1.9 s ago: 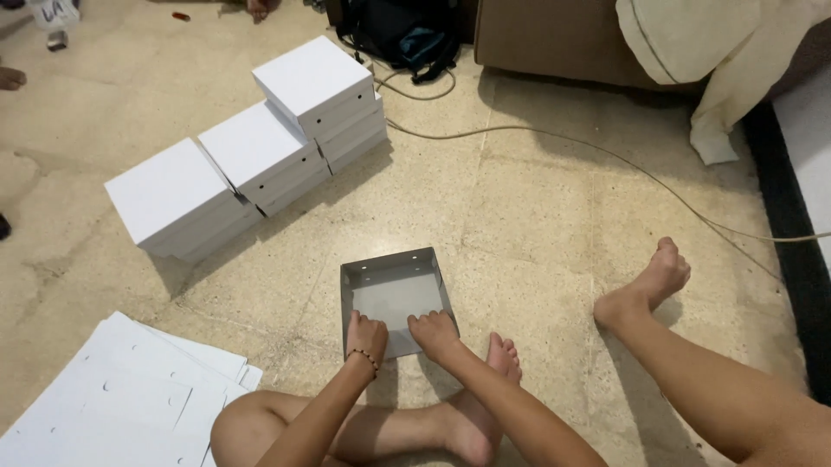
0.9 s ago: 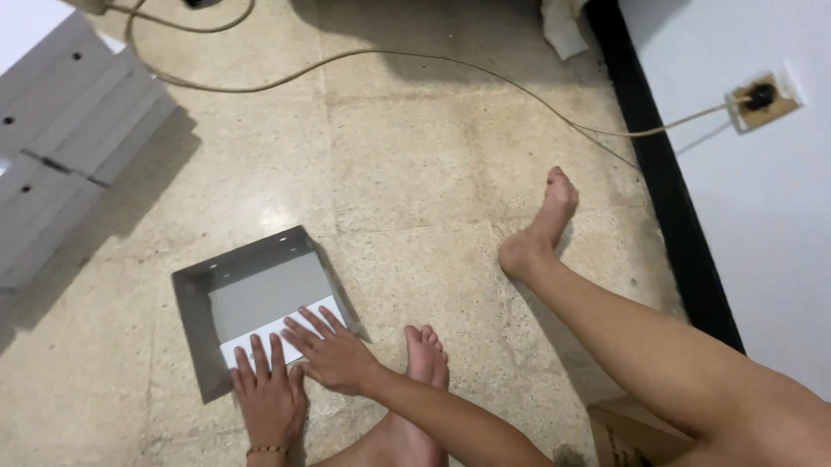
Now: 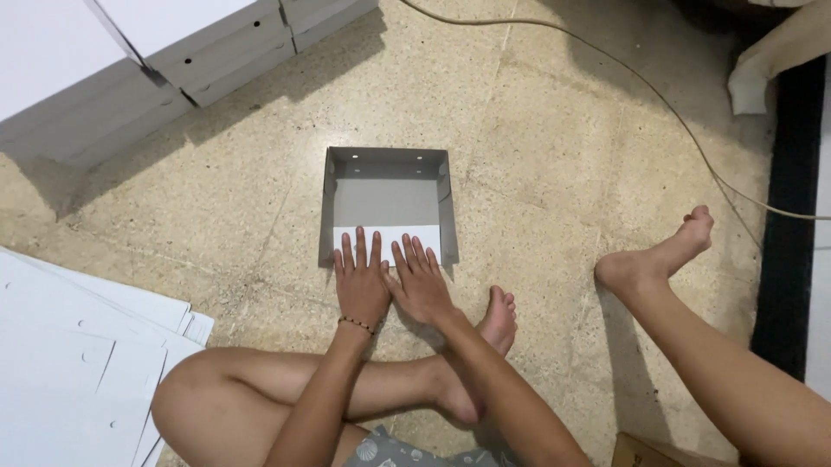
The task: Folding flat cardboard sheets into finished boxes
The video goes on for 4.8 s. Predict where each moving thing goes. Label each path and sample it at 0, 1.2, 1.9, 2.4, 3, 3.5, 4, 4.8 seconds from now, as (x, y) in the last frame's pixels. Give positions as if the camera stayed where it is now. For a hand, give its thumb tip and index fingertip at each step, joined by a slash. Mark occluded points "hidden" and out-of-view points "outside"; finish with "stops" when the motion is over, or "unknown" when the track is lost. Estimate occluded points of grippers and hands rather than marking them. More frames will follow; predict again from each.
white cardboard box with grey inside: (387, 210) (400, 195) (402, 238) (405, 233) (400, 247) (365, 257) (363, 266) (368, 305)
left hand: (385, 262)/(376, 234) (353, 241)/(351, 212) (492, 287)/(459, 222) (480, 262)/(467, 226) (489, 289)/(469, 250) (462, 302)/(435, 253) (462, 305)/(435, 259) (437, 290)/(424, 270)
right hand: (385, 272)/(392, 243) (471, 217)/(472, 224) (489, 254)/(494, 230) (478, 241)/(471, 228) (486, 257)/(483, 250) (457, 277)/(446, 270) (454, 290)/(442, 286) (439, 329)/(414, 291)

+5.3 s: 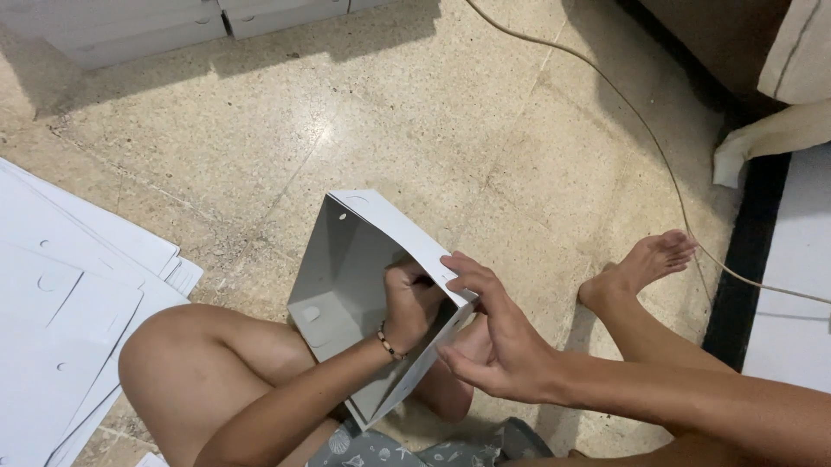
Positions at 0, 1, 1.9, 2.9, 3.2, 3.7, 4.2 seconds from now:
white cardboard box with grey inside: (377, 301) (499, 235) (476, 300) (465, 249) (439, 242) (429, 252) (425, 257)
left hand: (449, 283)/(449, 274) (516, 305)/(493, 311) (461, 239)/(450, 204) (483, 257)/(476, 234) (484, 258)/(478, 233) (481, 259)/(468, 223) (480, 268)/(476, 244)
right hand: (445, 349)/(449, 283) (538, 168)/(561, 136) (522, 288)/(503, 198) (511, 238)/(512, 232) (502, 243)/(500, 235) (492, 247)/(486, 236) (488, 261)/(485, 248)

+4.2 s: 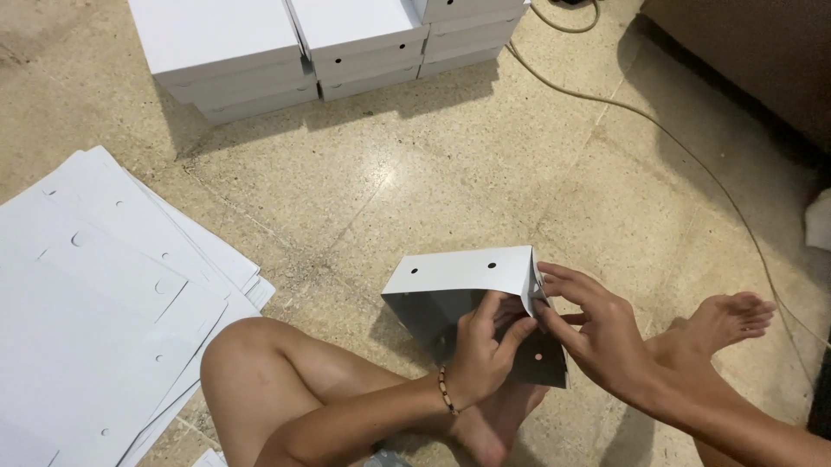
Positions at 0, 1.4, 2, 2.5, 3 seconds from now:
white cardboard box with grey inside: (476, 306) (487, 241) (444, 209) stops
left hand: (531, 324)/(527, 299) (440, 281)/(444, 281) (223, 445)/(207, 431) outside outside
right hand: (539, 316)/(537, 303) (599, 327)/(599, 319) (571, 363)/(570, 345) outside outside

